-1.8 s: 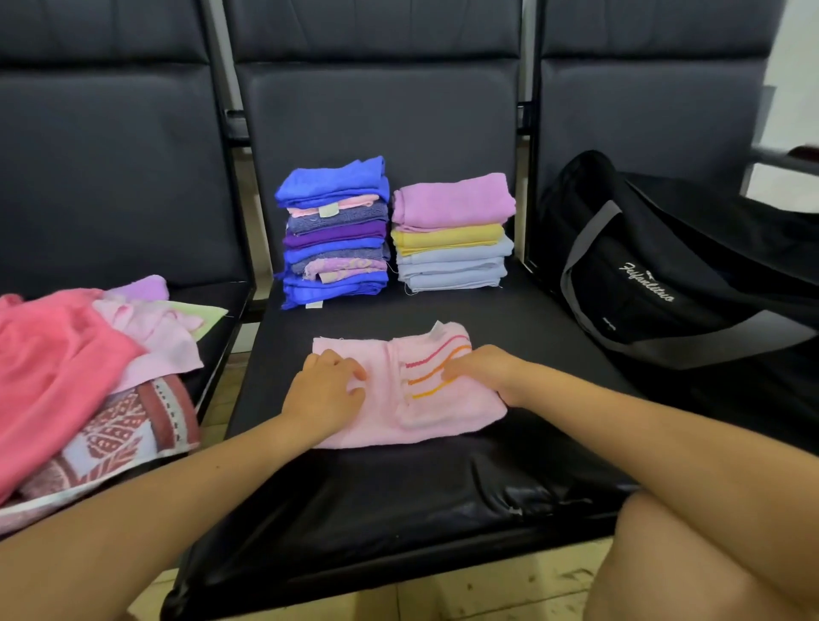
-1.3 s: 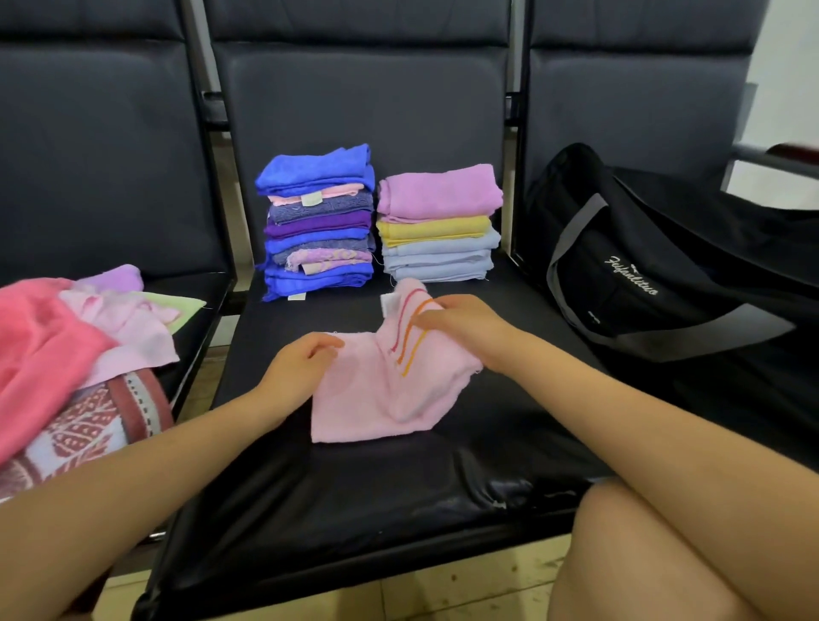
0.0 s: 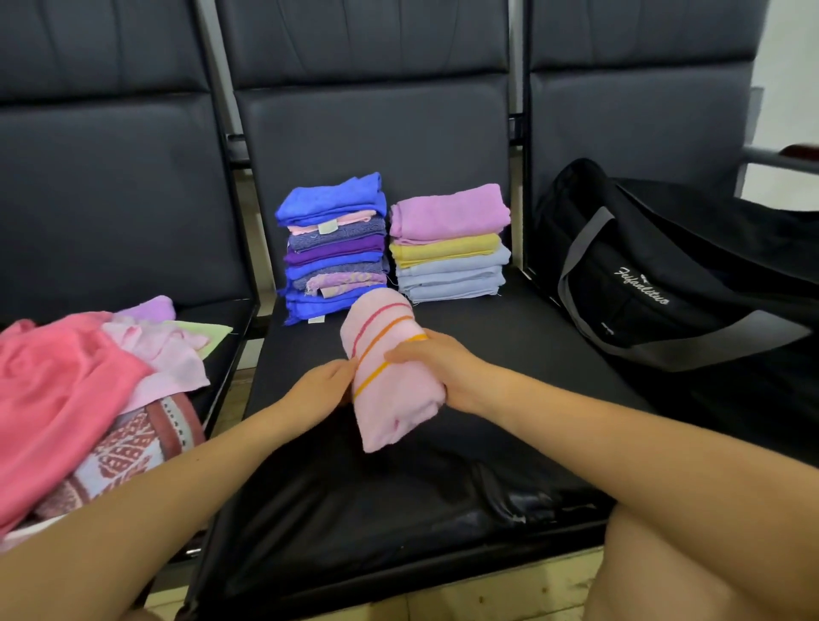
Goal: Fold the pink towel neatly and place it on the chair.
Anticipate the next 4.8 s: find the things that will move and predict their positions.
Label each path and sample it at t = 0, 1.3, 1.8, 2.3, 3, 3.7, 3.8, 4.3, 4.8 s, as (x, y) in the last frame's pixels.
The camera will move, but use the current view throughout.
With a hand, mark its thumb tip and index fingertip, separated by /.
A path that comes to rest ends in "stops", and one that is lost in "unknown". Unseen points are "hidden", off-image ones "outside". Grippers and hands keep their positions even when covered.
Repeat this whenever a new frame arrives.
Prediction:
light pink striped towel: (388, 369) (445, 180) (448, 194) stops
coral pink towel: (58, 403) (58, 403) (58, 403) (58, 403) (66, 423) (108, 315) (160, 303) (365, 247) (415, 399)
left hand: (360, 353)/(368, 374) (419, 190)/(403, 211) (373, 248)/(377, 260) outside/(9, 419) outside outside/(42, 357) outside/(51, 302) (313, 108)/(333, 116) (369, 361)/(356, 387)
right hand: (386, 357)/(384, 347) (474, 172)/(485, 181) (460, 205)/(460, 202) (192, 378)/(194, 396) (24, 359)/(80, 341) (45, 162)/(49, 175) (103, 152)/(108, 166) (445, 127)/(432, 170) (456, 376)/(507, 394)

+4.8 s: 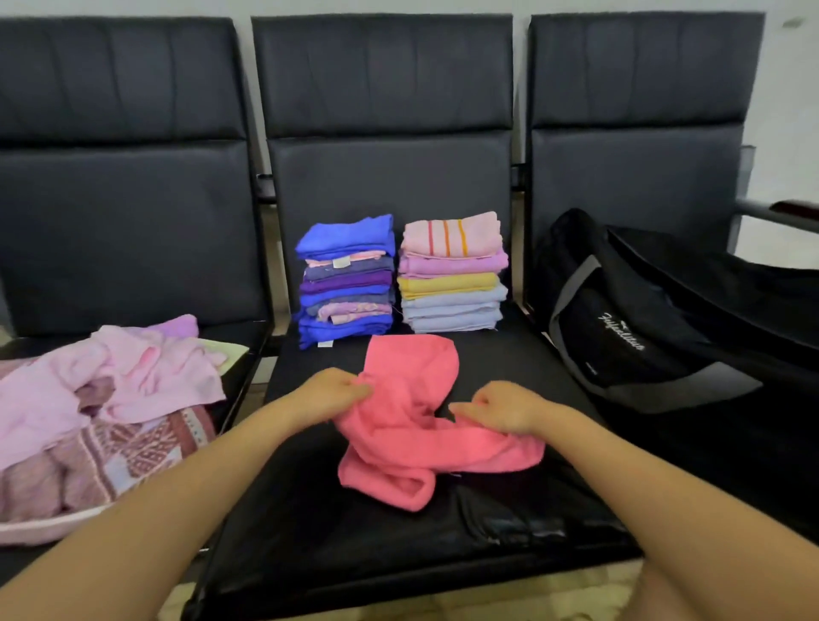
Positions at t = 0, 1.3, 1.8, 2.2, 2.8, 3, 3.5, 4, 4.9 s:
coral pink towel: (412, 423) (373, 441) (356, 458) (370, 388) (407, 400) (409, 403) (401, 416) (384, 407) (395, 400)
left hand: (370, 385)/(357, 409) (326, 346)/(360, 349) (325, 390)/(307, 396) (289, 313)/(316, 319) (320, 347)/(344, 373) (336, 330)/(366, 344) (366, 339)/(387, 346) (320, 334)/(336, 338) (291, 334)/(281, 339)
right hand: (448, 404)/(494, 424) (387, 388)/(395, 407) (359, 391)/(373, 402) (385, 282)/(388, 307) (389, 309)/(399, 314) (376, 323)/(372, 302) (375, 353)/(386, 327) (374, 375)/(389, 379) (466, 336)/(467, 316)

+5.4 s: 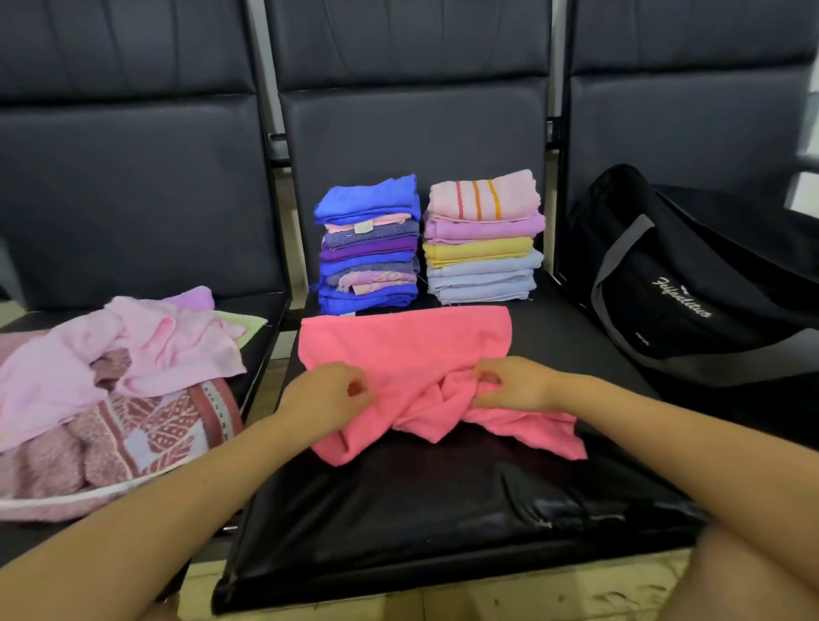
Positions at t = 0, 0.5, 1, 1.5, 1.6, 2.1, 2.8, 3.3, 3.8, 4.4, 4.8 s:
coral pink towel: (416, 378) (436, 389) (418, 380) (445, 361) (445, 370) (433, 372) (442, 371) (447, 367) (436, 353) (439, 435) (423, 405)
left hand: (372, 391)/(364, 390) (327, 318)/(333, 320) (378, 395)/(335, 379) (331, 309)/(342, 313) (339, 326)/(351, 329) (382, 393)/(342, 408) (413, 320)/(449, 333) (353, 297)/(379, 297) (301, 240)/(302, 279) (426, 537)/(417, 491) (385, 433)/(377, 454)
right hand: (465, 401)/(471, 390) (481, 407)/(472, 400) (446, 410)/(431, 393) (517, 288)/(514, 283) (510, 309)/(503, 306) (475, 393)/(498, 384) (463, 284)/(445, 294) (510, 287)/(498, 284) (546, 245)/(520, 234) (455, 424)/(472, 427) (445, 462)/(441, 446)

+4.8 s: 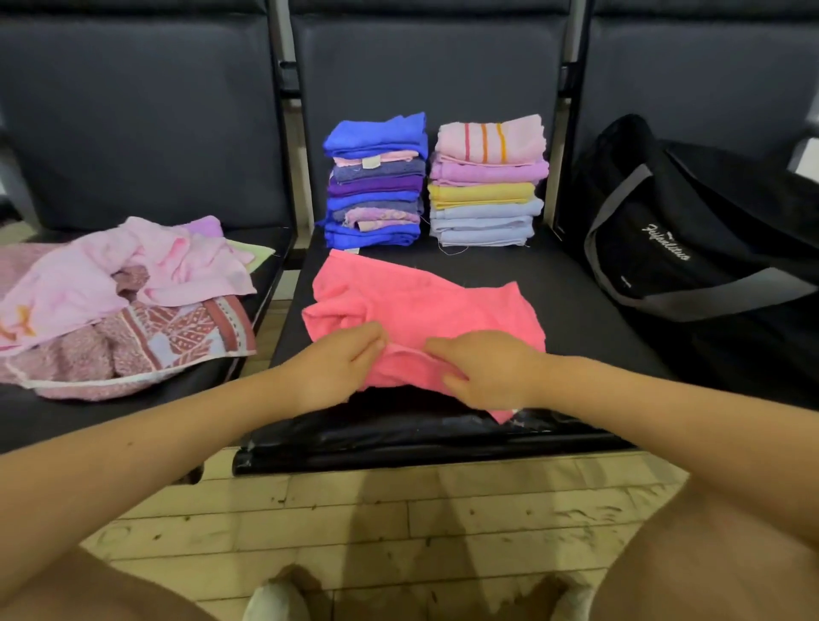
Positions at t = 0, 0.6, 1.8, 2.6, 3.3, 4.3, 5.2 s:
coral pink towel: (420, 324) (429, 319) (427, 319) (423, 316) (408, 322) (416, 312) (436, 221)
left hand: (384, 343)/(376, 361) (379, 297)/(356, 317) (341, 248)/(351, 264) (335, 233)/(329, 264) (339, 245)/(327, 259) (316, 235)/(311, 250) outside
right hand: (436, 370)/(433, 359) (504, 306)/(515, 294) (489, 318)/(524, 325) (519, 302)/(535, 317) (511, 307)/(504, 303) (517, 280)/(525, 294) outside

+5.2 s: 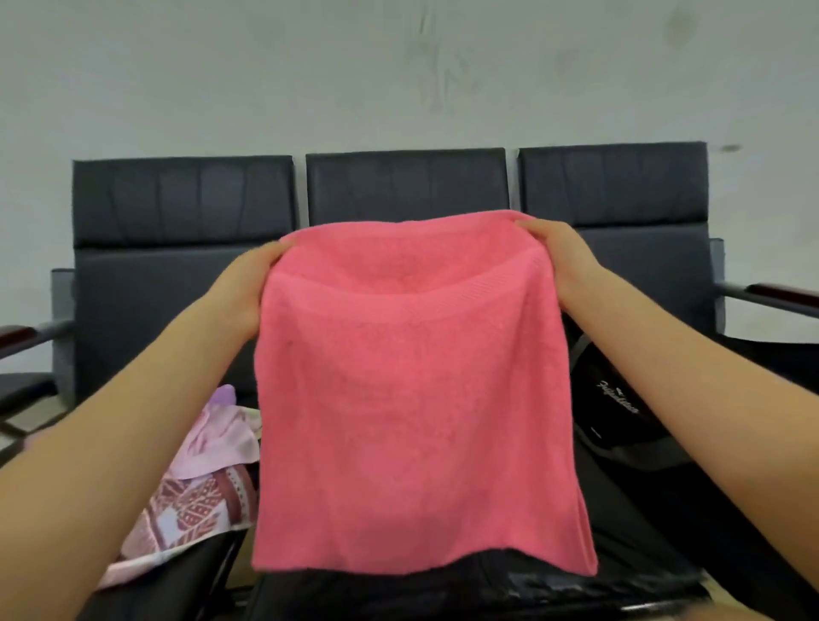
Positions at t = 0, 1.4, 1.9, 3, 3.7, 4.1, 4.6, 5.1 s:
coral pink towel: (417, 397) (435, 522) (435, 503) (428, 466) (428, 458) (424, 492) (423, 469) (428, 476)
left hand: (301, 244)/(317, 241) (355, 424)/(343, 402) (428, 576)/(429, 578) (405, 496)/(399, 503) (346, 423)/(349, 432) (344, 468)/(341, 476) (340, 414)/(344, 424) (337, 432)/(321, 415)
right hand: (511, 231)/(493, 220) (494, 415)/(499, 389) (452, 497)/(460, 496) (448, 521)/(463, 517) (513, 426)/(510, 435) (513, 462)/(514, 472) (504, 415)/(508, 424) (512, 432)/(534, 433)

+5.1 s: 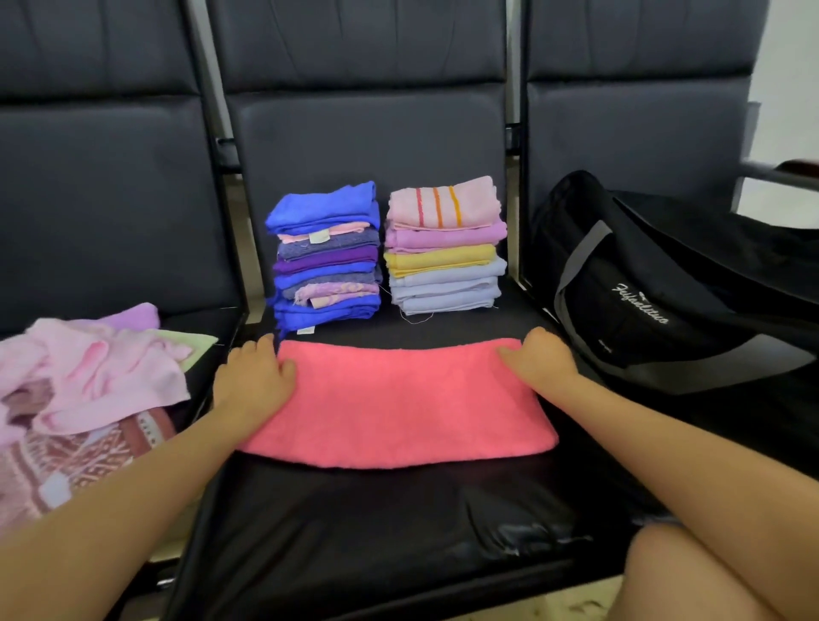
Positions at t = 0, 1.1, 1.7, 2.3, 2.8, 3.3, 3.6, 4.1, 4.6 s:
coral pink towel: (403, 403) (364, 427) (385, 425) (422, 408) (381, 414) (389, 401) (365, 361) (342, 328) (343, 321)
left hand: (287, 359)/(267, 339) (288, 403)/(292, 393) (381, 409)/(379, 389) (371, 397)/(378, 390) (343, 378)/(348, 405) (359, 372)/(373, 396) (324, 324)/(340, 331) (300, 324)/(274, 295) (301, 308)/(296, 291)
right hand: (503, 348)/(528, 348) (378, 408)/(376, 422) (431, 416)/(471, 429) (449, 347)/(449, 356) (400, 394)/(400, 406) (384, 390)/(377, 381) (384, 347)/(376, 350) (363, 307)/(377, 308) (354, 295)/(373, 295)

